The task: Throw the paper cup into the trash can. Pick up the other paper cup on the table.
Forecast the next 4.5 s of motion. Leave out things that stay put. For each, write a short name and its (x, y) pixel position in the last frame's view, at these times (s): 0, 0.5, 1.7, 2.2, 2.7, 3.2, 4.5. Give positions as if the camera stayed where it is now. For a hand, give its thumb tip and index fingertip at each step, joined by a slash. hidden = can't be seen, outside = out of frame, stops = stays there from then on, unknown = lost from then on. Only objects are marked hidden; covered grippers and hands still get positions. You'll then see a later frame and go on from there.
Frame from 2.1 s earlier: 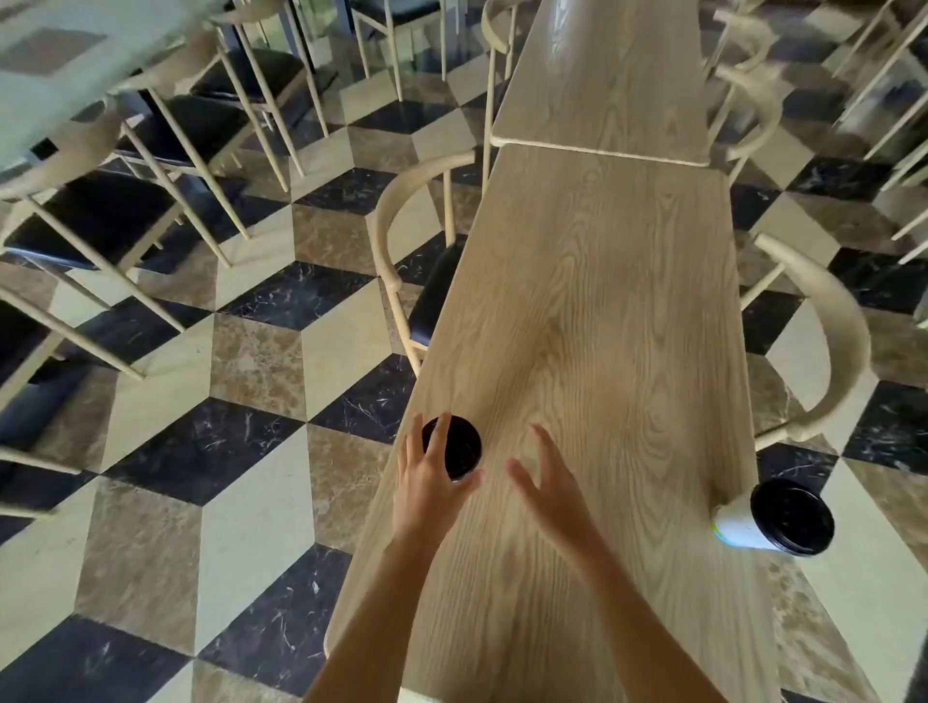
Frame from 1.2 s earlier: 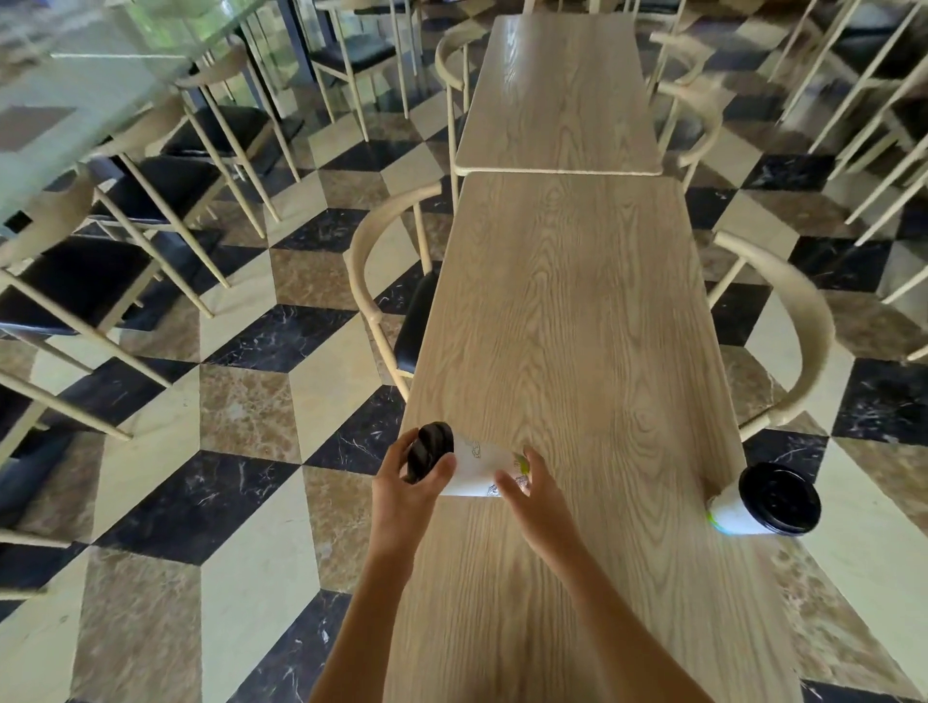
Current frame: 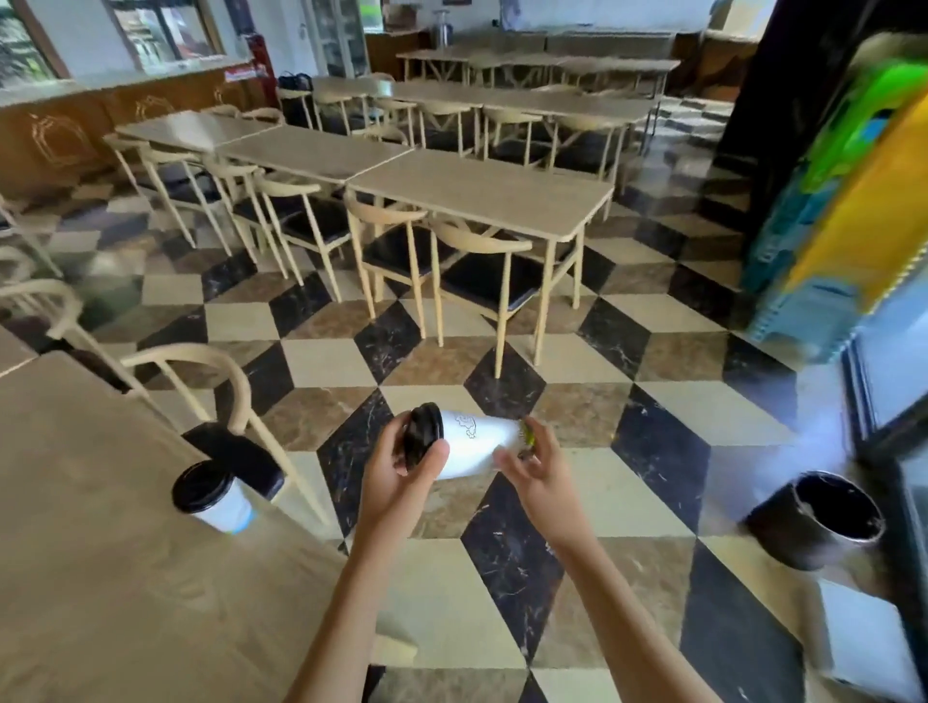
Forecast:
white paper cup with black lid and green mark: (464, 442) (786, 402) outside (907, 454) (849, 492) (846, 490) hidden
left hand: (444, 448)/(425, 413) (764, 394)/(740, 360) outside (882, 447)/(877, 438) (835, 483)/(829, 476) (847, 466)/(839, 459) (924, 151)/(899, 121)
right hand: (497, 445)/(524, 414) (812, 418)/(847, 411) outside (914, 471)/outside (854, 509)/(868, 521) (869, 490)/(884, 502) outside

